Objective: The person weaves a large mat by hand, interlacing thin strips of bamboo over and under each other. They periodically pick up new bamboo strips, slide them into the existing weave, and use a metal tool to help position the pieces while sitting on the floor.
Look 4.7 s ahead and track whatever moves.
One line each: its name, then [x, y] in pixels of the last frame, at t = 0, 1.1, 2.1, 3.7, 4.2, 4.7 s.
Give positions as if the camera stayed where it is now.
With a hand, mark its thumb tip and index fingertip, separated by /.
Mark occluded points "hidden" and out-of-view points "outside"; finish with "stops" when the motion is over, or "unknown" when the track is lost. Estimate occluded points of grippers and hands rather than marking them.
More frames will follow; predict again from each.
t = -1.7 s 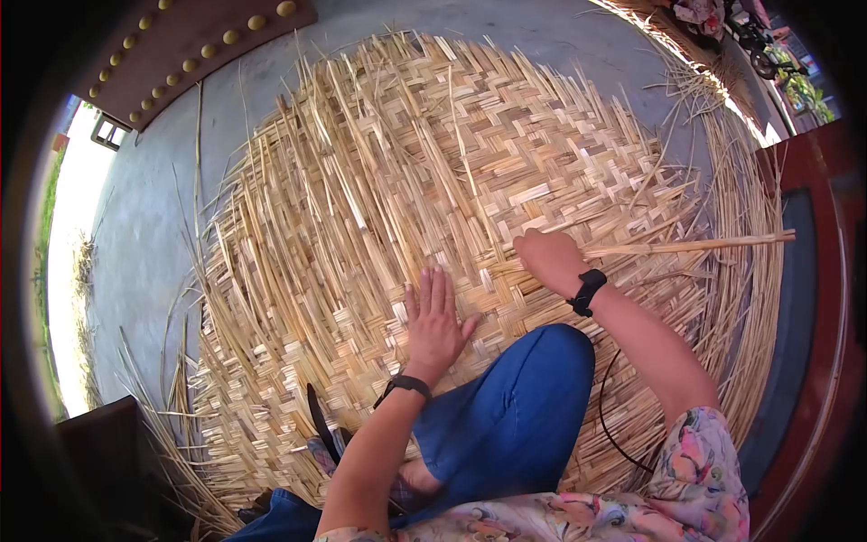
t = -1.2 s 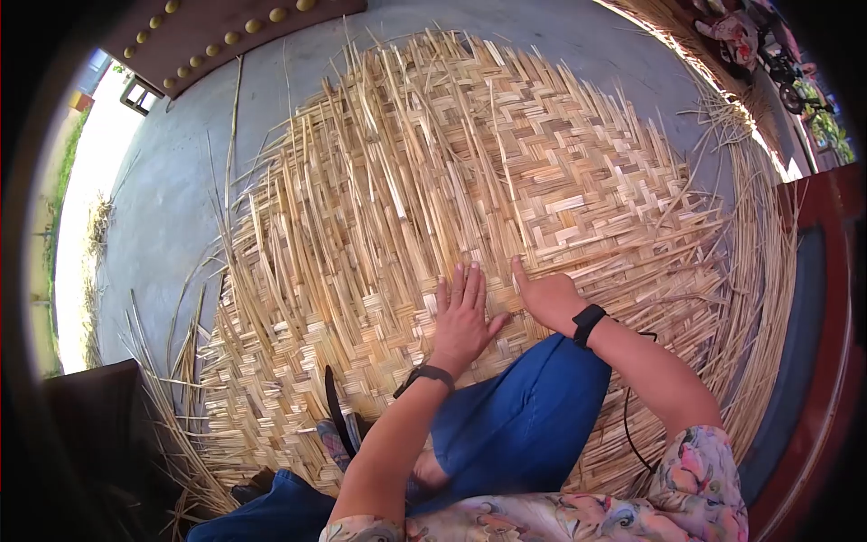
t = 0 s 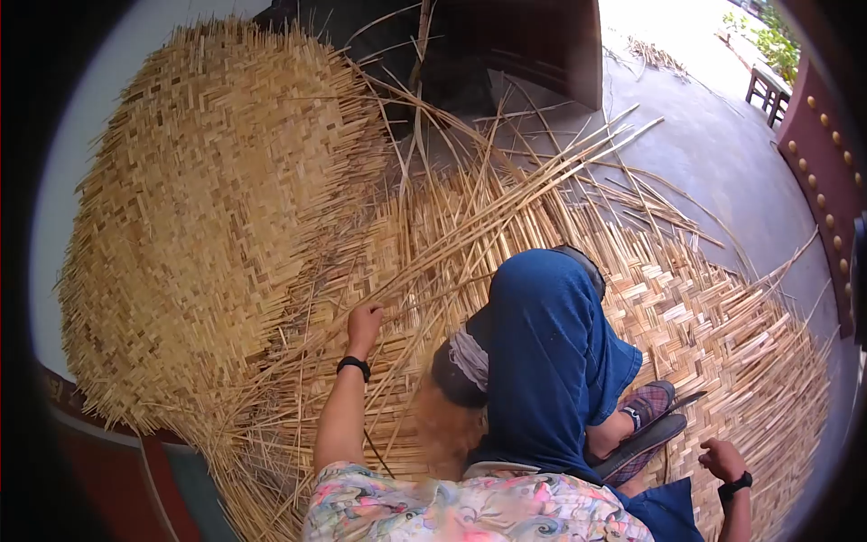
long bamboo strip: hidden [495, 219] [517, 190] hidden [849, 376] [762, 446]
left hand: [381, 307]/[383, 305] [405, 262]/[408, 254] [425, 251]/[425, 250] [717, 477]/[737, 484] outside/[730, 530] [773, 420]/[773, 420]
right hand: [701, 460]/[704, 448] [690, 437]/[691, 426] [679, 465]/[682, 454] outside/[718, 540] outside/[760, 541] [738, 504]/[738, 501]

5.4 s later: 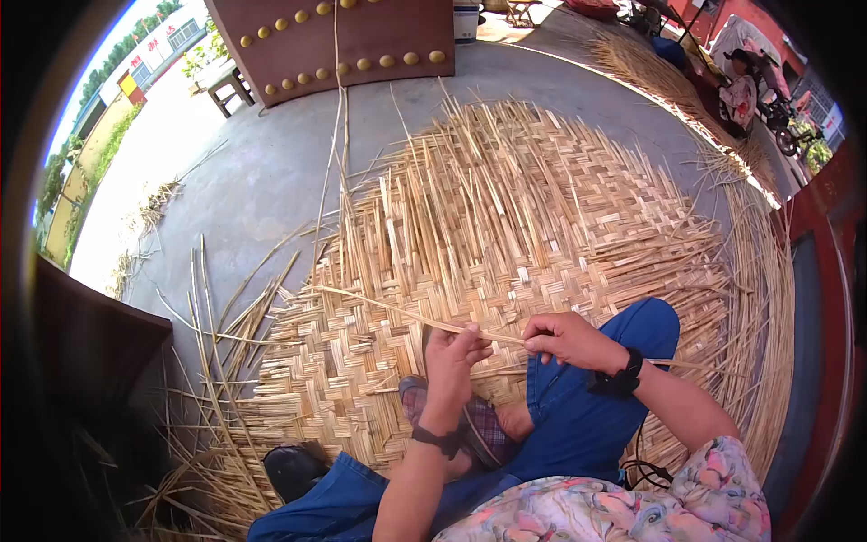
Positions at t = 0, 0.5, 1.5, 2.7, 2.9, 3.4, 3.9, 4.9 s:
long bamboo strip: [454, 328] [447, 333] [424, 348] [560, 166] [712, 100] [625, 122] [497, 167] [512, 156]
left hand: [476, 327]/[469, 325] [498, 343]/[491, 332] [523, 369]/[517, 356] [480, 252]/[480, 248] [491, 249]/[493, 246] [487, 246]/[484, 245] [493, 243]/[490, 245] [494, 243]/[494, 234]
right hand: [527, 346]/[526, 347] [541, 346]/[546, 341] [558, 363]/[559, 373] [720, 268]/[714, 263] [726, 290]/[719, 283] [620, 175]/[613, 180] [504, 224]/[503, 227] [524, 212]/[526, 219]

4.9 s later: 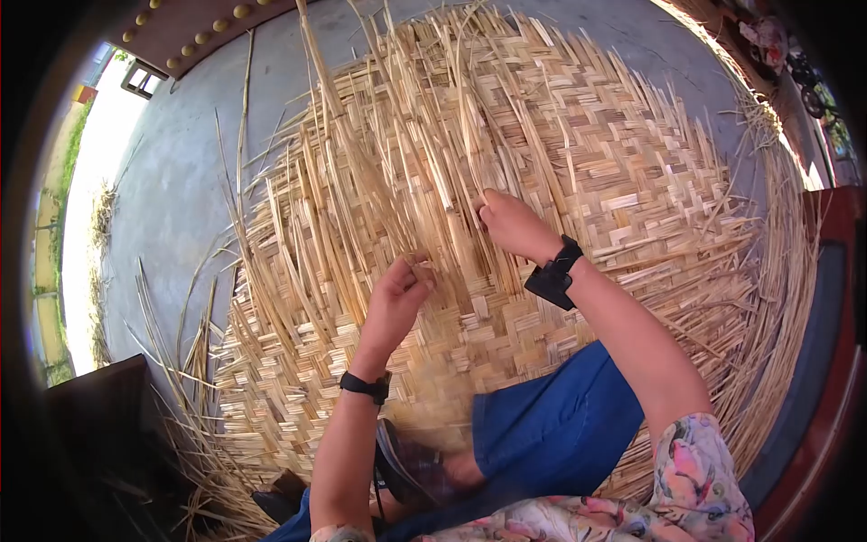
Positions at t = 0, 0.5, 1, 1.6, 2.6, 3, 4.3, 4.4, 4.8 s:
long bamboo strip: [463, 108] [569, 155] [356, 220] [256, 333] [247, 535] [248, 404] outside outside outside
thin split bamboo strip: hidden hidden hidden hidden hidden hidden [501, 223] [538, 197] [296, 434]
left hand: [428, 279]/[430, 258] [430, 200]/[431, 182] [347, 270]/[367, 277] [253, 329]/[260, 337] outside/[188, 500] [209, 385]/[211, 376] [348, 538]/outside outside unknown
right hand: [484, 206]/[488, 215] [482, 231]/[465, 225] [516, 254]/[521, 250] [533, 274]/[530, 269] [522, 276]/[517, 266] [520, 273]/[530, 268] outside/[352, 519] outside [471, 470]/[464, 448]

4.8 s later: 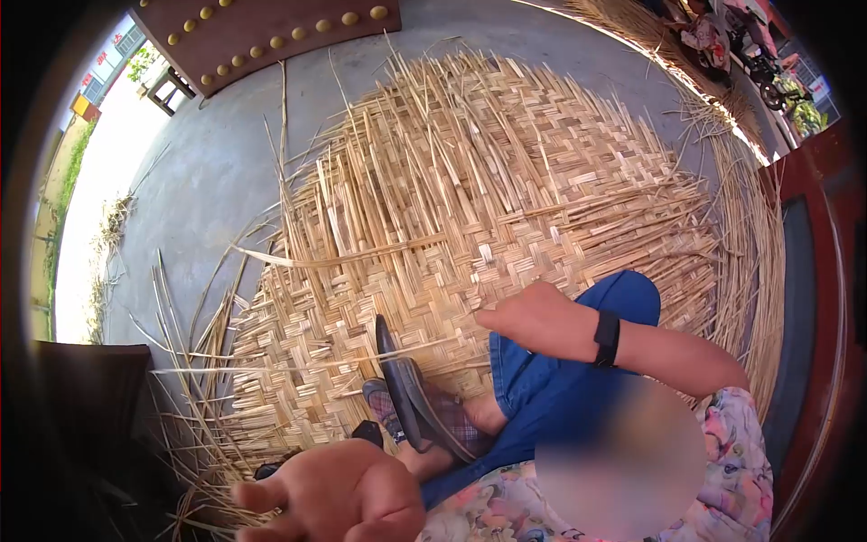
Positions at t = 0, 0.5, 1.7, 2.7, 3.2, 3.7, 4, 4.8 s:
long bamboo strip: [366, 252] [380, 252] [405, 246] [405, 246] [405, 246] [397, 250] [384, 254] [350, 268]
thin split bamboo strip: [325, 363] [350, 332] stops
left hand: [324, 503]/[274, 536] [415, 249]/[412, 244] [501, 186]/[497, 187] [535, 173]/[540, 184] [494, 197]/[500, 204] [378, 254]/[377, 247] [403, 255]/[401, 255] [406, 245]/[412, 243]
right hand: [500, 335]/[492, 316] [518, 210]/[519, 210] [518, 179]/[513, 156] [549, 188]/[550, 181] [570, 193]/[564, 191] [564, 206]/[565, 204] [581, 201]/[581, 199] [577, 204]/[576, 198]

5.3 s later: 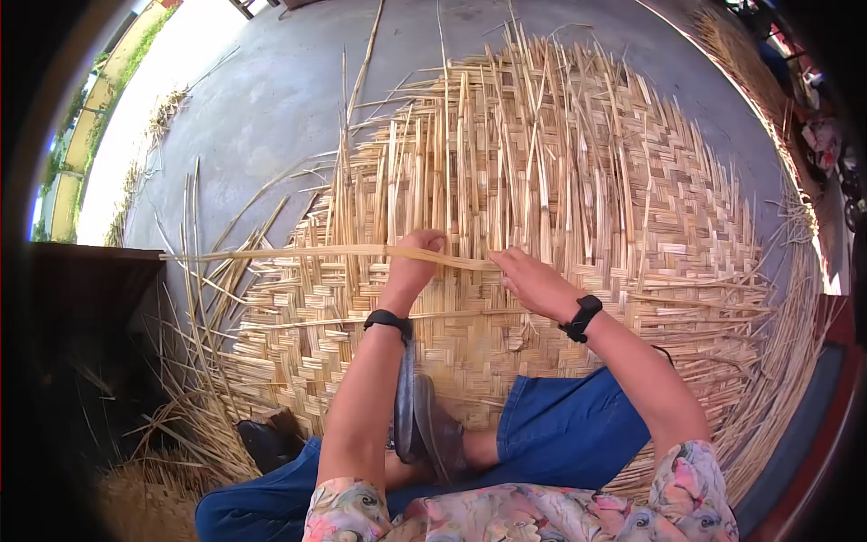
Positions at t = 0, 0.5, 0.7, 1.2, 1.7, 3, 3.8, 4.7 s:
long bamboo strip: [373, 251] [477, 157] [500, 158] [428, 193] [368, 257] [339, 249] [439, 164] [339, 242]
left hand: [442, 243]/[443, 235] [485, 229]/[481, 222] [492, 243]/[491, 231] [470, 231]/[465, 216] [431, 269]/[434, 255] [374, 291]/[382, 284] [414, 248]/[416, 229] [348, 250]/[349, 240]
right hand: [502, 279]/[495, 262] [505, 258]/[515, 260] [507, 251]/[519, 254] [504, 246]/[510, 238] [519, 283]/[506, 249] [415, 264]/[416, 252] [433, 250]/[439, 244] [437, 281]/[430, 267]

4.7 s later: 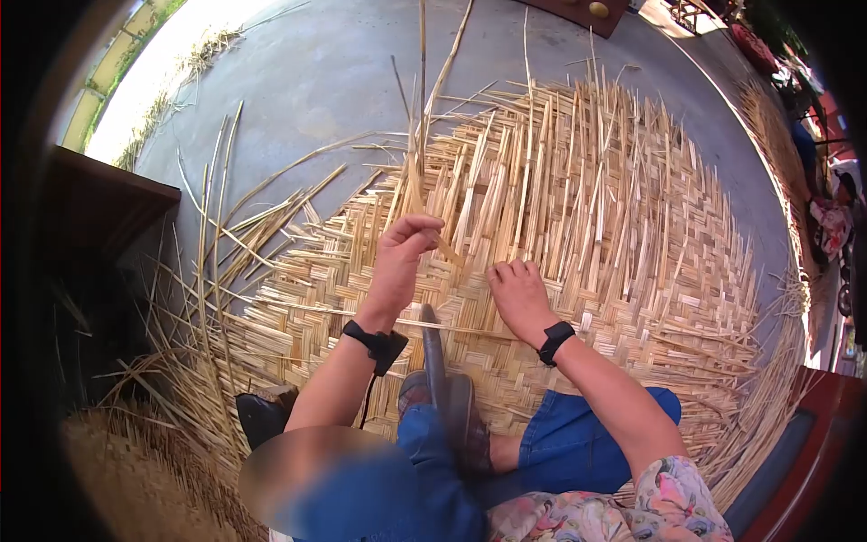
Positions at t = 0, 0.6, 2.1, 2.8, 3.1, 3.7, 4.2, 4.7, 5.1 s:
long bamboo strip: [431, 230] [376, 243] [356, 298] [379, 237] hidden hidden hidden hidden hidden
left hand: [434, 240]/[438, 230] [413, 242]/[418, 230] [373, 223]/[375, 215] [375, 234]/[384, 221] [359, 234]/[364, 225] [346, 243]/[352, 221] [411, 261]/[402, 242] [420, 268]/[418, 258] [444, 296]/[446, 293]
right hand: [501, 289]/[495, 274] [458, 264]/[448, 252] [403, 266]/[393, 259] [397, 249]/[398, 238] [409, 248]/[408, 215] [422, 222]/[429, 202] [467, 206]/[470, 204] [478, 238]/[488, 217] [525, 293]/[530, 279]

